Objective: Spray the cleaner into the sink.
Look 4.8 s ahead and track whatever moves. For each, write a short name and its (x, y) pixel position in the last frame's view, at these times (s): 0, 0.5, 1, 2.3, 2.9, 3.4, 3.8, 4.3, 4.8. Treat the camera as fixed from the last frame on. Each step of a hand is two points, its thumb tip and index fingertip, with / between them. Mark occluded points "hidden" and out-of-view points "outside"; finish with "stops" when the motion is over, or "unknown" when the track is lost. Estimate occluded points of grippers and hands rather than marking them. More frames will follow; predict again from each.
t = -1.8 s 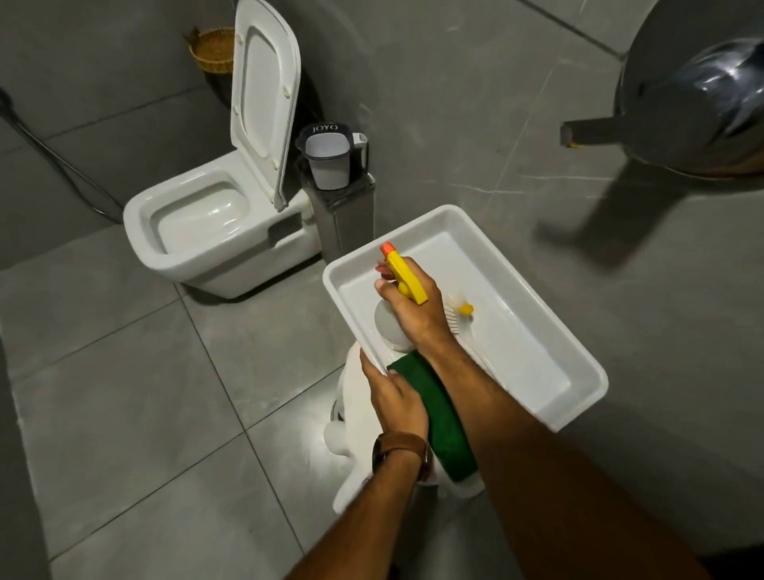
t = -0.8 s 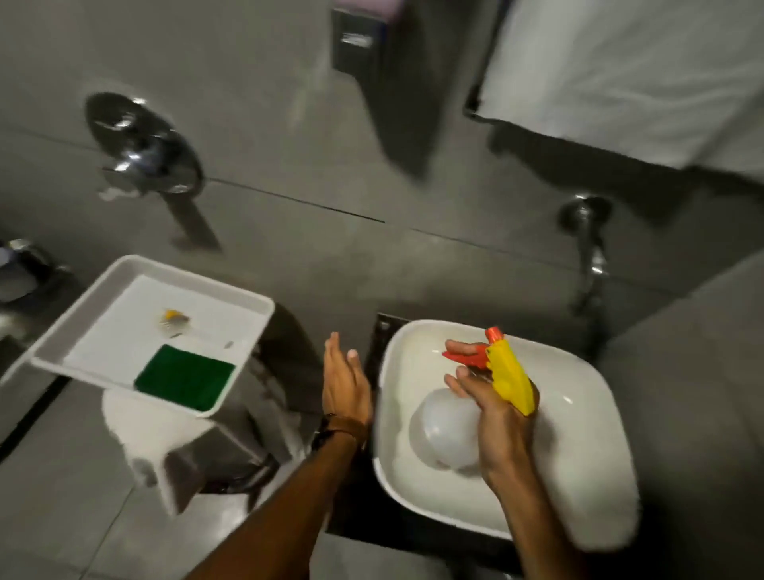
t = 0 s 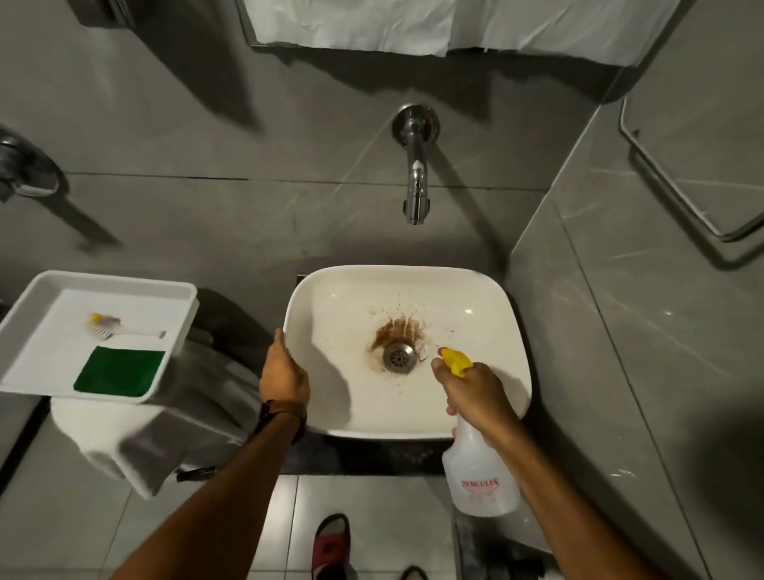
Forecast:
clear spray bottle with yellow head: (474, 452) (435, 417) (463, 402) (426, 399) (517, 453) (482, 464) (503, 510) (483, 493) (446, 466)
right hand: (435, 357)/(434, 359) (413, 331)/(415, 327) (433, 314)/(442, 316) (407, 312)/(419, 310) (480, 362)/(488, 351) (435, 371)/(444, 358) (429, 422)/(435, 404) (416, 402)/(426, 382) (406, 360)/(423, 366)

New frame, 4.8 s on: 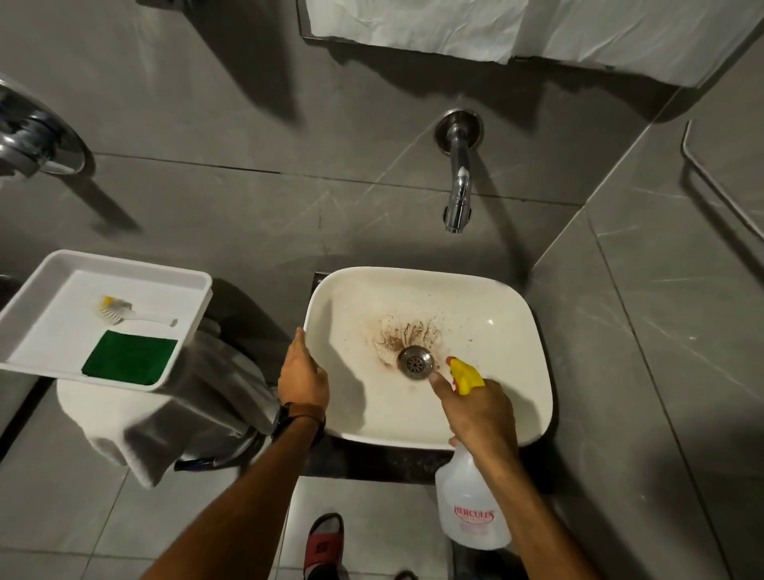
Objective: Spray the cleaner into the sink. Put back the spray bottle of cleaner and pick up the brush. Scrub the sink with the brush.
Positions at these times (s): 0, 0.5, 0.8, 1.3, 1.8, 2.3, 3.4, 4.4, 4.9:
clear spray bottle with yellow head: (469, 481) (506, 486) (438, 468) (145, 347) (56, 338) (77, 343) stops
white and yellow scrub brush: (127, 315) (127, 315) (127, 315) (127, 315) (127, 315) (106, 310) (249, 283) (424, 385) (406, 339)
left hand: (309, 364)/(297, 331) (310, 361)/(296, 331) (296, 349)/(284, 333) (77, 351)/(65, 348) (64, 368)/(31, 380) (76, 369)/(33, 378) (219, 320)/(200, 307) (307, 361)/(298, 327) (308, 358)/(299, 328)
right hand: (434, 370)/(447, 376) (468, 378)/(479, 372) (397, 385)/(394, 374) (55, 311)/(57, 301) outside (118, 322)/(102, 312) (271, 299)/(272, 299) (424, 407)/(418, 406) (409, 363)/(405, 365)

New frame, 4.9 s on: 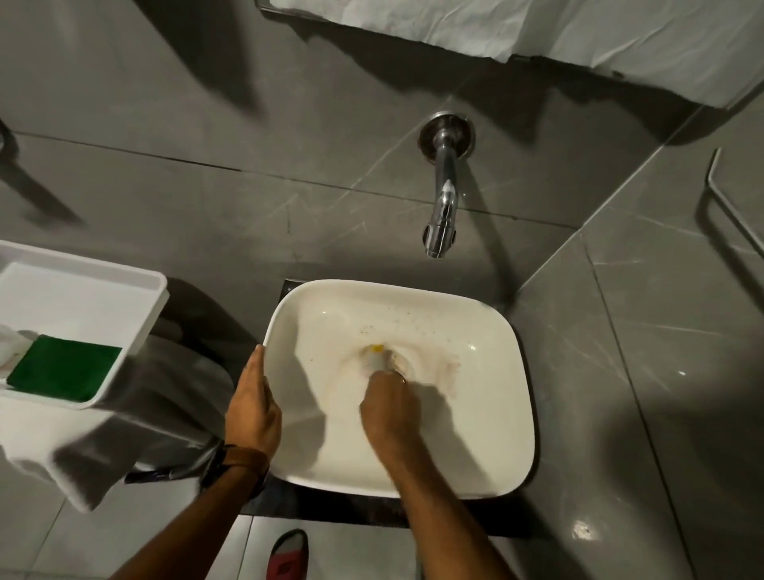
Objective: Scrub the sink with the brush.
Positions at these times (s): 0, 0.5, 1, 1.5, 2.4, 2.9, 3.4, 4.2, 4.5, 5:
white and yellow scrub brush: (380, 364) (414, 336) (357, 338) (460, 412) (416, 424) (411, 349) (446, 433) (373, 425) (417, 405) (442, 343)
left hand: (265, 384)/(257, 348) (267, 377)/(257, 348) (271, 377)/(259, 348) (275, 377)/(259, 349) (272, 374)/(258, 347) (269, 374)/(258, 347) (271, 371)/(258, 348) (273, 372)/(258, 347) (286, 367)/(270, 341) (427, 225)/(430, 218)
right hand: (381, 393)/(377, 393) (412, 359)/(412, 353) (366, 358)/(362, 347) (459, 437)/(457, 434) (416, 452)/(409, 450) (400, 374)/(406, 365) (454, 442)/(451, 439) (386, 459)/(381, 447) (423, 436)/(415, 426) (446, 360)/(440, 363)

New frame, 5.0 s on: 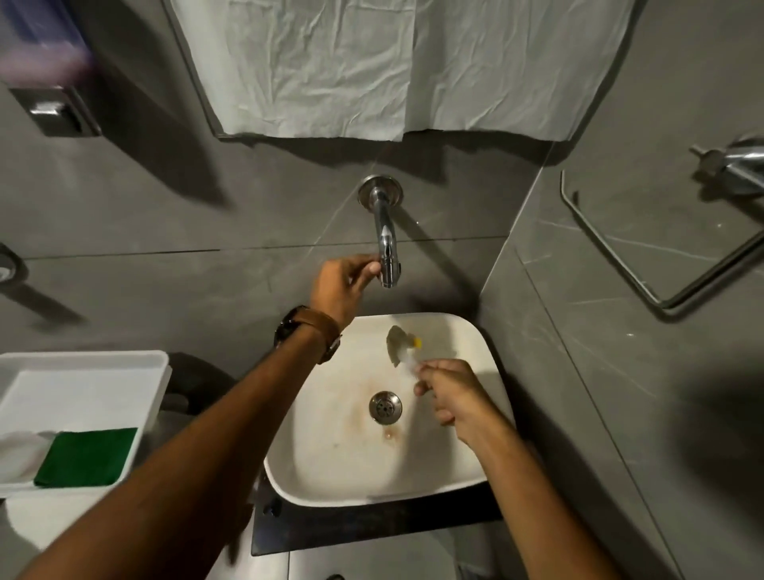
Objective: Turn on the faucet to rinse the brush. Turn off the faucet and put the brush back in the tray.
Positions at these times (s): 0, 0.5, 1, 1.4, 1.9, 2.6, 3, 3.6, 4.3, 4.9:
white and yellow scrub brush: (409, 356) (402, 340) (401, 338) (398, 342) (400, 315) (397, 320) (403, 314) (404, 358) (404, 400) (203, 383)
left hand: (376, 266)/(379, 259) (377, 264)/(377, 263) (399, 272)/(390, 266) (398, 270)/(390, 264) (400, 270)/(390, 264) (399, 271)/(390, 267) (399, 271)/(391, 268) (395, 272)/(390, 268) (374, 282)/(367, 290) (118, 404)/(131, 406)
right hand: (418, 370)/(414, 373) (415, 350)/(407, 355) (415, 346)/(411, 356) (412, 350)/(404, 358) (417, 320)/(410, 323) (416, 325)/(409, 330) (427, 320)/(421, 329) (413, 357)/(421, 374) (427, 410)/(436, 431) (221, 386)/(217, 400)

